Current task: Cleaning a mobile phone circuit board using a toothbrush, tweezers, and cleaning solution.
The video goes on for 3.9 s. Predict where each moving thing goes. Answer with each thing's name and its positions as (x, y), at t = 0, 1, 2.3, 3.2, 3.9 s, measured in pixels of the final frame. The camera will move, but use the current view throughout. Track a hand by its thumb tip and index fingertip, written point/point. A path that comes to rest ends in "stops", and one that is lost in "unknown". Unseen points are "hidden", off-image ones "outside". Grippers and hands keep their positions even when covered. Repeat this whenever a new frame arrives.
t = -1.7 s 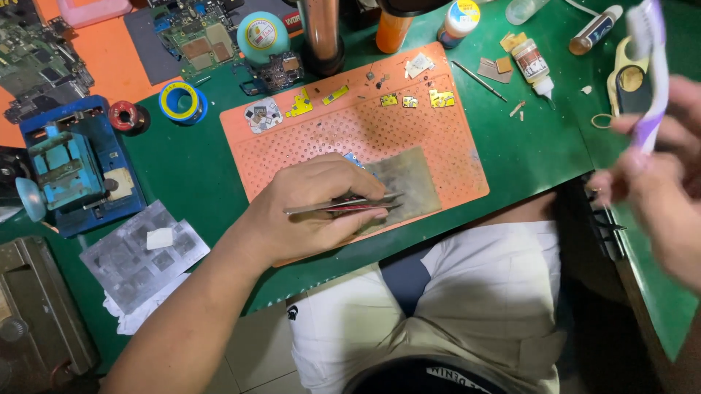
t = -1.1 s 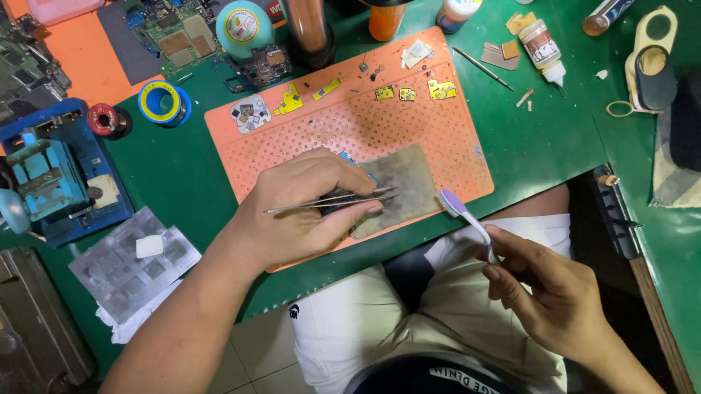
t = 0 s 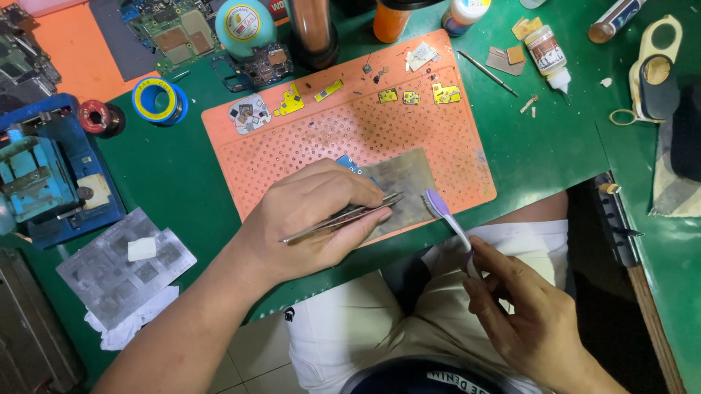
purple and white toothbrush: (468, 245) (452, 241) (461, 240) (452, 238) (452, 237)
metal tweezers with red grip: (341, 219) (341, 227) (344, 243) (340, 237) (336, 235)
left hand: (387, 214)/(377, 210) (386, 212)/(374, 216) (377, 211)/(365, 225) (377, 209)/(368, 218) (376, 206)/(367, 215)
right hand: (472, 285)/(478, 244) (460, 276)/(462, 240) (469, 283)/(471, 245) (463, 279)/(464, 240) (462, 279)/(463, 240)

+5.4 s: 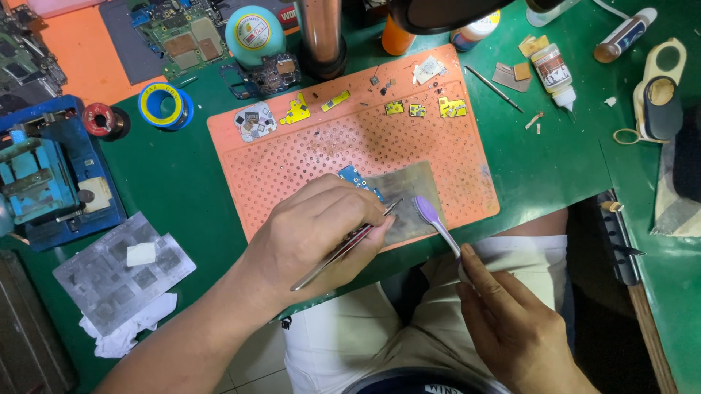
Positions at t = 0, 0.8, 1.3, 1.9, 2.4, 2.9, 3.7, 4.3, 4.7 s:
purple and white toothbrush: (456, 251) (453, 246) (453, 245) (453, 246) (438, 238) (440, 247) (446, 242) (441, 243) (537, 225)
metal tweezers with red grip: (345, 247) (345, 242) (342, 244) (342, 244) (340, 246) (343, 249) (336, 251) (338, 251) (333, 260)
left hand: (383, 221)/(378, 226) (388, 222)/(374, 226) (383, 219)/(371, 228) (383, 218)/(370, 228) (380, 217)/(368, 227) (376, 220)/(361, 235) (368, 231)/(357, 241) stops
right hand: (467, 291)/(468, 253) (465, 287)/(466, 248) (463, 288)/(464, 247) (464, 285)/(465, 247) (453, 286)/(449, 240) (451, 292)/(448, 247) (467, 290)/(459, 248) (454, 288)/(449, 240) (541, 273)/(548, 215)

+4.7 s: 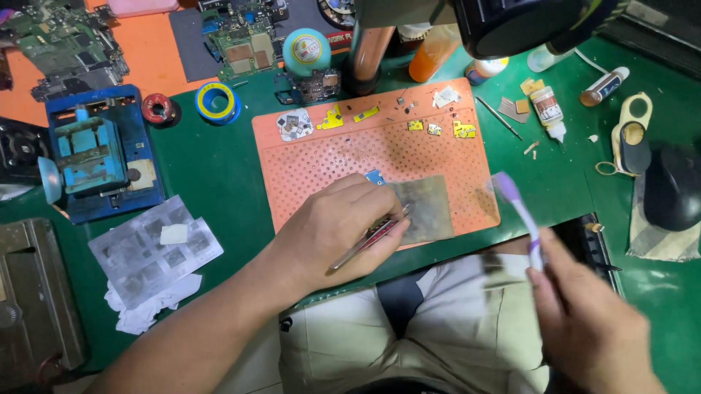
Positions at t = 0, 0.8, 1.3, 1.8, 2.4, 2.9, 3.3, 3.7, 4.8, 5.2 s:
purple and white toothbrush: (533, 235) (572, 158) stops
metal tweezers with red grip: (368, 241) (516, 331) (549, 261) (576, 245) (472, 269) (468, 276) (464, 274) (462, 273) (468, 263) (470, 257)
crumpled white tissue: (151, 306) (151, 306) (123, 338) (418, 244) (409, 206) stops
grey metal stencil sheet: (156, 252) (156, 252) (156, 252) (156, 252) (156, 252) (218, 296) outside (2, 299) outside outside
left hand: (400, 223)/(391, 227) (406, 349)/(393, 323) (132, 370)/(111, 359) (416, 270)/(419, 257) (316, 292)/(323, 278) (257, 338)/(222, 295) outside outside (293, 253)/(303, 239) (302, 299)/(309, 297)
right hand: (535, 279)/(542, 228) (500, 334)/(466, 311) (528, 254)/(496, 243) (564, 236)/(529, 224) (450, 271)/(440, 251) (444, 275)/(438, 257) (443, 274)/(435, 254) (442, 272)/(435, 254) (445, 270)/(438, 245) (452, 266)/(441, 241)

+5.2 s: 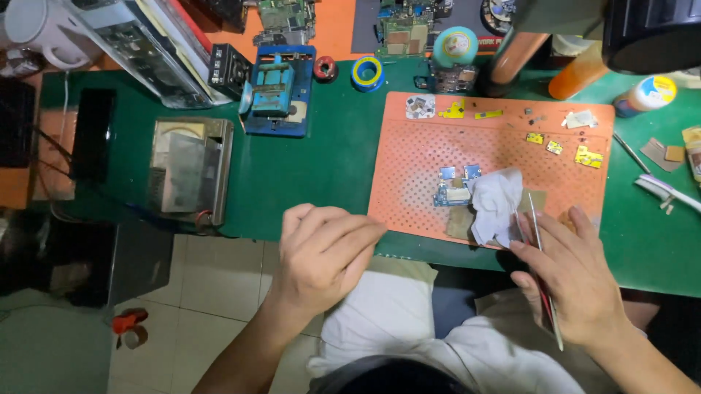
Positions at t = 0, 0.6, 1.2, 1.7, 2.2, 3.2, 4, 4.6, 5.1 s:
metal tweezers with red grip: (543, 274) (625, 270) (565, 264) (574, 274) (597, 271) (508, 250) (495, 252) (560, 261) (541, 251)
crumpled white tissue: (496, 206) (528, 202) (510, 158) (526, 165) (503, 211) (493, 218) (492, 219) (448, 227) (402, 183)
left hand: (383, 229)/(389, 230) (517, 214)/(518, 216) (499, 166)/(506, 161) (510, 173)/(509, 170) (493, 228)/(471, 223) (471, 214)/(445, 224) (469, 214)/(442, 230) (415, 233)/(402, 222) (447, 203)/(455, 181)
right hand: (520, 275)/(518, 249) (611, 278)/(621, 226) (544, 264)/(540, 235) (542, 260)/(538, 235) (591, 317)/(587, 286) (520, 284)/(512, 249) (511, 298)/(503, 254) (562, 276)/(572, 246) (553, 276)/(561, 251)

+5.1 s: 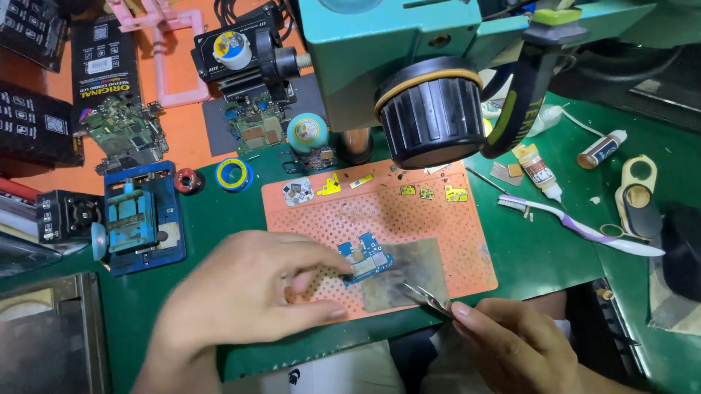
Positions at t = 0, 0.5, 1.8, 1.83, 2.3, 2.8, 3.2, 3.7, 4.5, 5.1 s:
metal tweezers with red grip: (447, 310) (433, 325) (328, 235) (329, 235) (330, 235) (332, 235) (332, 234) (339, 242) (380, 270) (378, 270)
crumpled white tissue: (291, 296) (236, 267) stops
cream and black folding magnifier: (637, 197) (637, 197) (637, 141) (637, 141) (622, 144) (596, 185) (642, 167) (642, 168) (437, 301) (437, 297)
brown liquid bottle with white cap: (601, 150) (601, 150) (595, 160) (597, 163) (591, 136) stops
yellow needle-tip bottle with brown label: (537, 171) (537, 171) (537, 171) (537, 171) (537, 171) (537, 171) (582, 167) (591, 170) stops
left hand: (340, 306)/(342, 278) (414, 306)/(416, 302) (355, 232)/(346, 232) (355, 231)/(346, 233) (356, 231)/(345, 231) (355, 232)/(344, 230) (354, 232)/(345, 231) (359, 242)/(350, 239) (378, 291)/(362, 270) (373, 289)/(361, 267)
right hand: (466, 328)/(461, 307) (455, 344)/(454, 322) (608, 139)/(622, 184) (611, 141)/(621, 186) (598, 142)/(601, 140) (561, 192)/(597, 190) (594, 171)/(634, 183) (612, 172)/(619, 135) (440, 319)/(442, 271) (441, 317)/(441, 272)

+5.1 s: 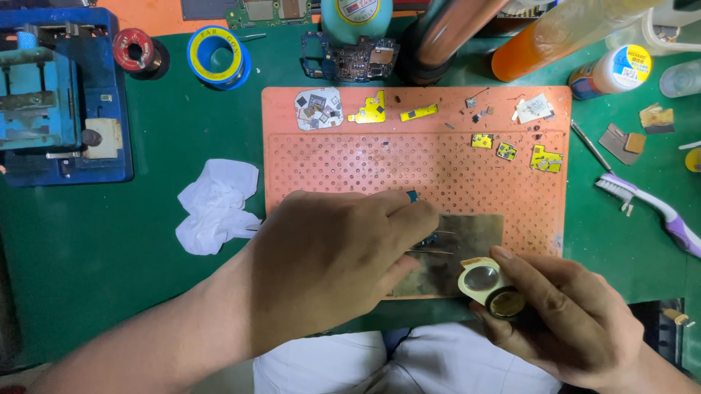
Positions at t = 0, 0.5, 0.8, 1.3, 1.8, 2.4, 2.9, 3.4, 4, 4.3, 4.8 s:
metal tweezers with red grip: (425, 243) (422, 246) (357, 191) (508, 310) outside (663, 303) (620, 274) (601, 267) (598, 268) (603, 271) (596, 271)
cream and black folding magnifier: (492, 289) (498, 292) outside outside stops
left hand: (410, 265)/(402, 235) (416, 265)/(404, 236) (403, 202)/(421, 215) (444, 240)/(455, 249) outside/(519, 379) (398, 279)/(423, 194) (390, 269)/(418, 195) (390, 272)/(419, 194) (389, 269)/(417, 198) (389, 269)/(413, 201) (388, 268)/(411, 202)
right hand: (484, 310)/(506, 258) (488, 315)/(515, 260) outside (656, 261)/outside outside (640, 317)/(621, 278) (592, 283)/(574, 253) (580, 262)/(568, 249) (576, 265)/(564, 251) (574, 274)/(561, 253) (575, 272)/(564, 250)

